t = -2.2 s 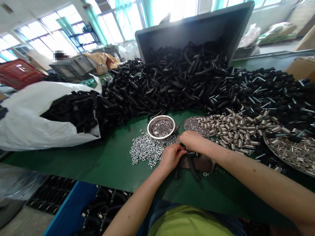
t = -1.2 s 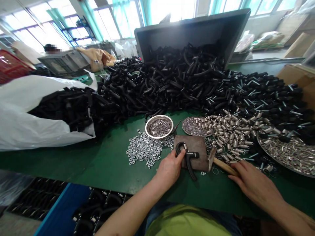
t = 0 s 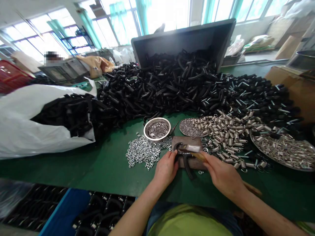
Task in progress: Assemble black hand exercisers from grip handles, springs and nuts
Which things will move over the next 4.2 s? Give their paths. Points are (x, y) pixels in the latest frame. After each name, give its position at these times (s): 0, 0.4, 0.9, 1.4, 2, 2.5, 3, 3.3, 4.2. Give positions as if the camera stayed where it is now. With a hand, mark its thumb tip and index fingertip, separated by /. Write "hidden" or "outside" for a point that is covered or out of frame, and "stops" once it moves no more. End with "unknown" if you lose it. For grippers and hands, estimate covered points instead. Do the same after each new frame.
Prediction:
black hand exerciser: (186, 159) (177, 154) (188, 157) (185, 157) (185, 157) (186, 159) (187, 159) stops
wooden-handled hammer: (204, 159) (231, 180) (227, 176) (227, 176) (227, 176) (227, 176) (227, 176) (227, 176) (208, 146)
left hand: (176, 163)/(177, 151) (180, 158)/(180, 152) (189, 163)/(188, 153) (185, 129)/(184, 128) (184, 130)/(186, 129) (176, 150)/(174, 150) (182, 153)/(181, 153) (186, 155)/(186, 154) (186, 155)/(186, 154)
right hand: (207, 164)/(200, 154) (238, 188)/(231, 173) (199, 135)/(197, 135) (191, 126)/(191, 126) (195, 125)/(194, 126) (190, 144)/(189, 146) (188, 144)/(188, 145) (191, 147)/(188, 143) (215, 153)/(208, 144)

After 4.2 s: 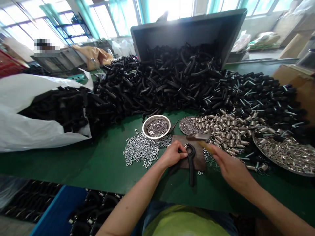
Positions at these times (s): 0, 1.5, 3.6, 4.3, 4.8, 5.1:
black hand exerciser: (188, 159) (186, 159) (104, 161) stops
wooden-handled hammer: (209, 147) (231, 157) (241, 191) stops
black grip handle: hidden hidden hidden (250, 74) (202, 165) (152, 157)
left hand: (186, 155)/(185, 154) (182, 164)/(179, 158) (131, 147)/(128, 143) (171, 147)/(171, 144) (202, 169)/(206, 161) (160, 157)/(159, 154)
right hand: (217, 156)/(209, 145) (228, 173)/(219, 155) (225, 92)/(228, 88) (247, 78)/(251, 73) (224, 155)/(219, 147) (230, 146)/(233, 145)

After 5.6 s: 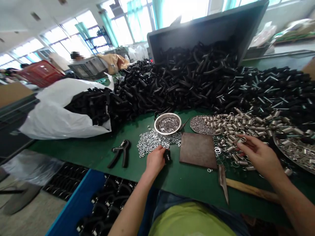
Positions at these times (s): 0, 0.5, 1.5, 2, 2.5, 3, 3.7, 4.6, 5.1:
black grip handle: (167, 156) (167, 152) (183, 155) (190, 156) (195, 167) (202, 166) (192, 166) (201, 168) (208, 161)
steel coil spring: (241, 141) (257, 148) (254, 141) (209, 157) (211, 154) (211, 159) (197, 150) (205, 149) (202, 156)
left hand: (161, 157)/(168, 153) (168, 152)/(171, 149) (197, 158)/(193, 156) (205, 160)/(203, 157) (207, 163)/(203, 164) (222, 176)/(216, 169) (197, 155)/(201, 158) (199, 148)/(210, 161) (205, 154)/(205, 166)
right hand: (238, 143)/(238, 137) (257, 147)/(257, 148) (251, 135)/(254, 143) (208, 157)/(207, 156) (210, 156)/(210, 152) (210, 161)/(208, 157) (263, 153)/(261, 156) (216, 158)/(211, 157) (211, 156)/(207, 153)

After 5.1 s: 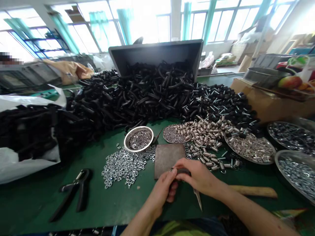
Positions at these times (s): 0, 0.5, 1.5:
black grip handle: (178, 174) (162, 176) (161, 174)
steel coil spring: (173, 170) (162, 157) (156, 158)
left hand: (175, 167)/(177, 178) (158, 157)/(167, 166) (159, 162)/(162, 165)
right hand: (180, 167)/(177, 165) (209, 116)/(207, 118) (169, 168)/(162, 165)

